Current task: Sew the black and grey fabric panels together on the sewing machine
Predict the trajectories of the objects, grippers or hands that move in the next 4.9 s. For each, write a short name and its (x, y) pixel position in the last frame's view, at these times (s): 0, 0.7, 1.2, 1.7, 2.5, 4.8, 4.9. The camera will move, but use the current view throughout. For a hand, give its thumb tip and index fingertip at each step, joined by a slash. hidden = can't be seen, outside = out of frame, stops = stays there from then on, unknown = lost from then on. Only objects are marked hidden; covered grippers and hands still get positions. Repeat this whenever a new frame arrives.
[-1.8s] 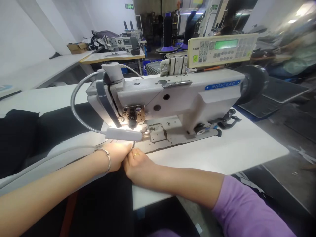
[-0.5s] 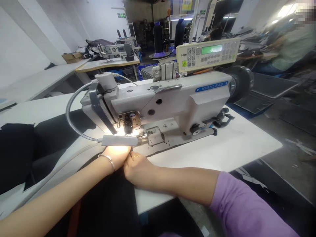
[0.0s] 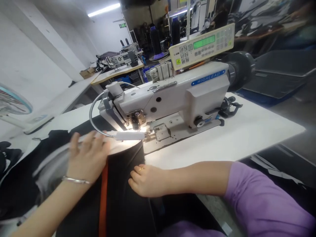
black and grey fabric panels with orange trim: (96, 184) (92, 181) (98, 175) (106, 164) (89, 176) (63, 210) (88, 194)
left hand: (109, 151)/(113, 144) (133, 176)/(139, 172) (130, 175)/(142, 171) (131, 165)/(138, 166) (137, 164)/(142, 161) unknown
right hand: (137, 181)/(137, 180) (137, 200)/(138, 199) (136, 199)/(138, 198) (138, 183)/(140, 184) (140, 168)/(129, 174) (97, 197)/(104, 203) (119, 204)/(118, 197)

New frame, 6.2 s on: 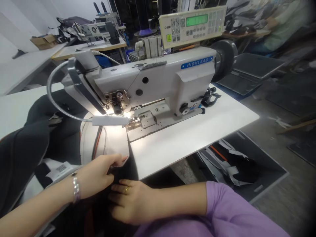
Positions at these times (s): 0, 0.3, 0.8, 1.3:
black and grey fabric panels with orange trim: (77, 165) (78, 156) (75, 153) (73, 156)
left hand: (106, 178)/(116, 171) (107, 169)/(115, 163) (111, 157)/(119, 151) (115, 151)/(123, 147)
right hand: (114, 212)/(115, 207) (113, 196)/(116, 197) (111, 181)/(113, 183) (107, 181)/(108, 184)

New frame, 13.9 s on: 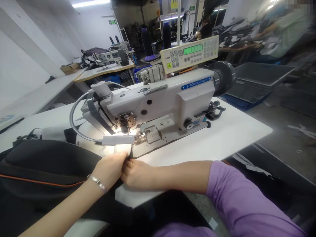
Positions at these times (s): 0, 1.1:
black and grey fabric panels with orange trim: (64, 178) (72, 173)
left hand: (114, 162)/(122, 160) (125, 154)/(131, 151)
right hand: (127, 176)/(127, 175) (131, 170)/(131, 170)

